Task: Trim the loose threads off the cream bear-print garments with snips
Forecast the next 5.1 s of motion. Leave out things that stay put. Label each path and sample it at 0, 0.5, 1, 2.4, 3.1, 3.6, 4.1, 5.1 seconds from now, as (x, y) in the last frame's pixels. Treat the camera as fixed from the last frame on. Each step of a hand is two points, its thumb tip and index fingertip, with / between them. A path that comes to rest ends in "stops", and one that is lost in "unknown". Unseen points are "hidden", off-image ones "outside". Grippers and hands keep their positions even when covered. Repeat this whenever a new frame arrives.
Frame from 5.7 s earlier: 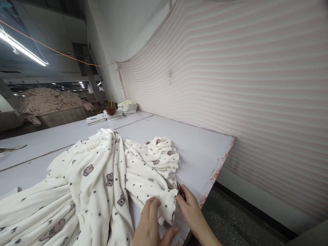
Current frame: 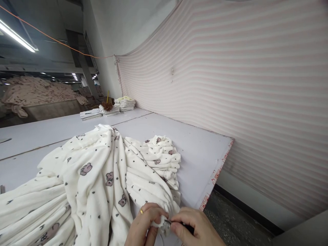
dark thread snips: (182, 226) (178, 223) (178, 225) (168, 201) (167, 202) (169, 199) (171, 204) (164, 189)
cream bear-print garment: (151, 191) (151, 191) (151, 191) (144, 186) (144, 185) (108, 204) hidden hidden
left hand: (157, 221)/(161, 226) (157, 221)/(164, 222) (158, 222)/(166, 223) (150, 203)/(151, 205) (149, 196)/(149, 197) (87, 180)/(88, 182) (140, 191)/(139, 197) (141, 214)/(142, 212)
right hand: (172, 223)/(168, 228) (173, 224)/(167, 223) (175, 227)/(170, 225) (157, 200)/(158, 198) (159, 199)/(157, 202) (164, 200)/(163, 198) (158, 204)/(161, 193) (158, 182)/(159, 193)

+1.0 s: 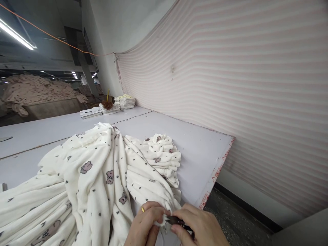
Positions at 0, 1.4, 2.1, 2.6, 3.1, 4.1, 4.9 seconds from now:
dark thread snips: (178, 222) (168, 199) (167, 200) (169, 197) (172, 202) (164, 187) (159, 197)
cream bear-print garment: (151, 189) (144, 184) (144, 183) (108, 202) hidden hidden hidden
cream bear-print garment: hidden hidden hidden (149, 190) (145, 191) (145, 187) (141, 189)
left hand: (158, 220)/(166, 220) (150, 201)/(151, 203) (149, 194)/(149, 194) (87, 178)/(88, 180) (140, 189)/(139, 195) (142, 211)/(143, 210) (139, 197)/(143, 200)
right hand: (175, 224)/(170, 223) (157, 197)/(158, 196) (160, 196)/(157, 199) (165, 197)/(163, 196) (158, 201)/(161, 191) (158, 180)/(160, 191) (149, 193)/(146, 189)

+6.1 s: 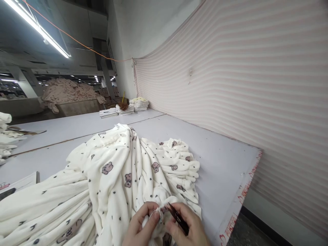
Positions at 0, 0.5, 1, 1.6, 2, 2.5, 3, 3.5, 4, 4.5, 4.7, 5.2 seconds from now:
dark thread snips: (178, 218) (184, 217) (206, 192) (196, 206) (194, 220) (179, 221) (178, 217) (183, 215) (175, 220) (179, 219) stops
cream bear-print garment: hidden hidden (178, 190) (175, 202) (172, 204) (165, 205) (163, 203) (163, 201) (162, 201) (163, 200) (163, 199) (165, 199)
left hand: (158, 210)/(159, 213) (147, 196)/(147, 198) unknown
right hand: (169, 219)/(166, 213) (176, 217)/(172, 215) (197, 188)/(198, 196) (192, 204)/(190, 202) (191, 216)/(185, 216) (171, 217)/(170, 216) (172, 219)/(169, 206) (172, 213)/(170, 208) (171, 218)/(166, 213) (171, 218)/(168, 207) (168, 216)/(163, 209) (172, 209)/(170, 206)

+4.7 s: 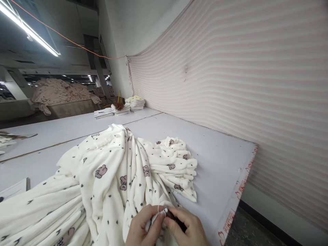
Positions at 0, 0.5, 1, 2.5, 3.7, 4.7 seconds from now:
dark thread snips: (176, 219) (176, 220) (187, 219) (185, 214) (178, 201) (179, 204)
cream bear-print garment: hidden hidden (167, 213) (168, 200) (162, 201) (163, 201)
left hand: (164, 214)/(166, 213) (166, 222)/(168, 219) unknown
right hand: (166, 218)/(160, 211) (169, 212)/(167, 208) (185, 219)/(183, 217) (175, 213)/(172, 214) (169, 195)/(169, 201) (172, 203)/(167, 200)

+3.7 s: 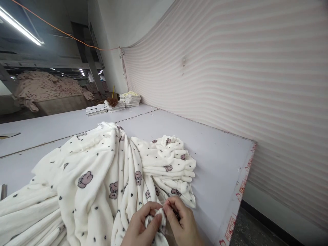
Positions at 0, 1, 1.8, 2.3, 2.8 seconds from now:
dark thread snips: (177, 213) (178, 217) (175, 218) (176, 215) (192, 196)
cream bear-print garment: (158, 213) (159, 213) (158, 212) (159, 213) (127, 199)
left hand: (162, 211)/(162, 213) (159, 207)/(159, 215) (160, 207)/(159, 212) (160, 206)/(159, 208) (114, 188)/(125, 183)
right hand: (166, 206)/(166, 213) (169, 215)/(164, 212) (167, 217)/(165, 210) (167, 210)/(163, 211) (189, 195)/(187, 189)

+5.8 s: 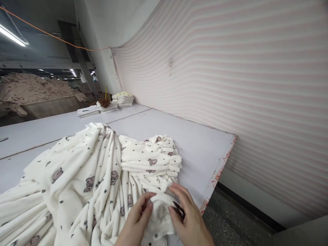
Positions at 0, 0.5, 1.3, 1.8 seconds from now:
dark thread snips: (179, 210) (184, 208) (174, 226) (171, 228)
cream bear-print garment: (159, 213) (153, 214) stops
left hand: (156, 202)/(155, 199) (139, 201)/(139, 197) (144, 224)/(152, 220) (146, 218)/(147, 223)
right hand: (174, 205)/(171, 188) (173, 204)/(174, 211) (169, 222)/(168, 223) (162, 230)/(159, 225)

